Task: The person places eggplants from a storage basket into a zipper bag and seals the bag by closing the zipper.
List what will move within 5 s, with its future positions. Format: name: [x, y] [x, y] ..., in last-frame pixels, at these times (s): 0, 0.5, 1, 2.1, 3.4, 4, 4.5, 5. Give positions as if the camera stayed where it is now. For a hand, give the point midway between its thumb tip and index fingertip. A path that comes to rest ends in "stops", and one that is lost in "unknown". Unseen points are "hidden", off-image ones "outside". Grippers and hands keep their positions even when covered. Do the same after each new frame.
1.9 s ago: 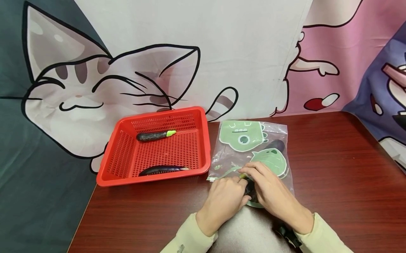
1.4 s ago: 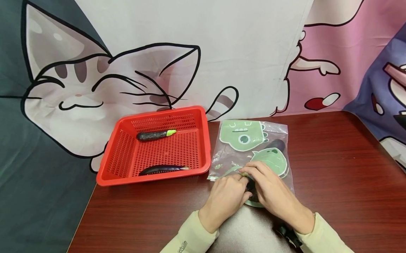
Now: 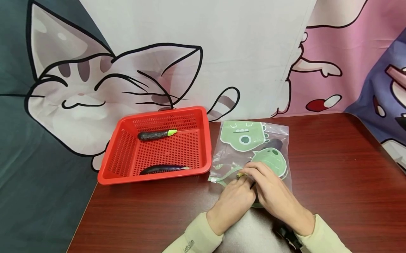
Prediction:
left hand: [255, 188] [255, 187] [256, 185] [251, 195] [238, 180] [220, 170] [205, 163] [193, 156]

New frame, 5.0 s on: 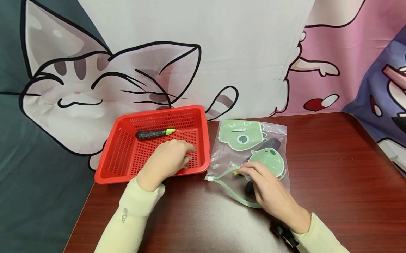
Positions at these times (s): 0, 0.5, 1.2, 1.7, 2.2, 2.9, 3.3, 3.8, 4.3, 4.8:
glossy purple eggplant with pale stem: [162, 167] [162, 167] [162, 167] [162, 167] [163, 167] [164, 167] [164, 164] [166, 160] [165, 156] [170, 151]
left hand: [192, 155] [183, 152] [179, 157] [178, 162] [176, 167] [173, 166] [175, 163] [176, 158] [174, 152] [174, 148]

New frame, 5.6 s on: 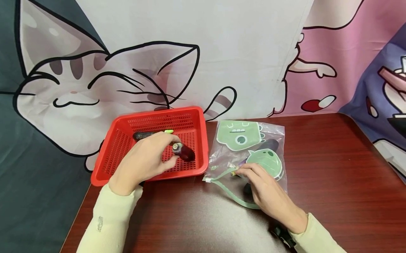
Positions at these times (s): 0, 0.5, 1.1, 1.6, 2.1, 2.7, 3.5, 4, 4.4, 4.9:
glossy purple eggplant with pale stem: [185, 152] [187, 156] [187, 161] [190, 169] [196, 177] [211, 187] [226, 192] [230, 189] [231, 186] [233, 184]
left hand: [176, 150] [177, 159] [173, 167] [175, 178] [179, 188] [195, 200] [217, 204] [217, 199] [219, 196] [222, 193]

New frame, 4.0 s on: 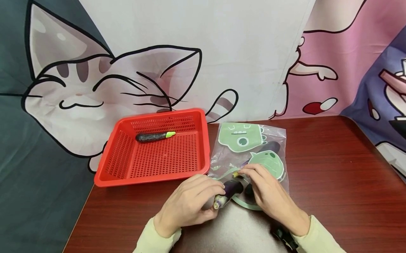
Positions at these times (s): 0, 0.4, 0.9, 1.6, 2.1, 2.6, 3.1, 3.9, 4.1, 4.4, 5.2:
glossy purple eggplant with pale stem: [231, 189] [232, 186] [235, 185] [237, 183] [238, 182] [240, 182] [242, 182] [245, 182] stops
left hand: [219, 199] [220, 196] [223, 194] [227, 192] [228, 193] [231, 191] [234, 191] [242, 189] [242, 188] [241, 188] [243, 192]

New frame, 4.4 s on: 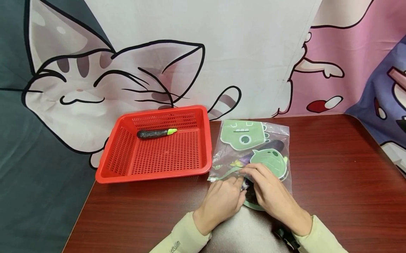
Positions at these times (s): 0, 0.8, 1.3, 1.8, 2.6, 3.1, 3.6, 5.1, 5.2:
left hand: [243, 187] [245, 191] [244, 193] [241, 194] [240, 195] [244, 198] [243, 195] [196, 143] [193, 141]

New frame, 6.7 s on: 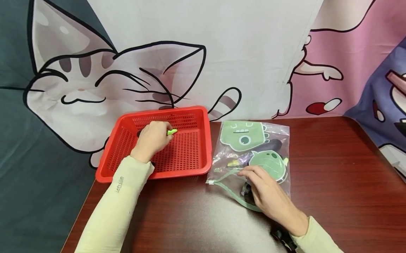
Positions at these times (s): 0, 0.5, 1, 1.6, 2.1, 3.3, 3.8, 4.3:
dark eggplant with lime-green stem: [167, 133] [167, 133] [167, 133] [159, 134] [158, 138] hidden [156, 145] [160, 138]
left hand: [171, 132] [164, 134] [160, 135] [155, 141] [149, 140] unknown

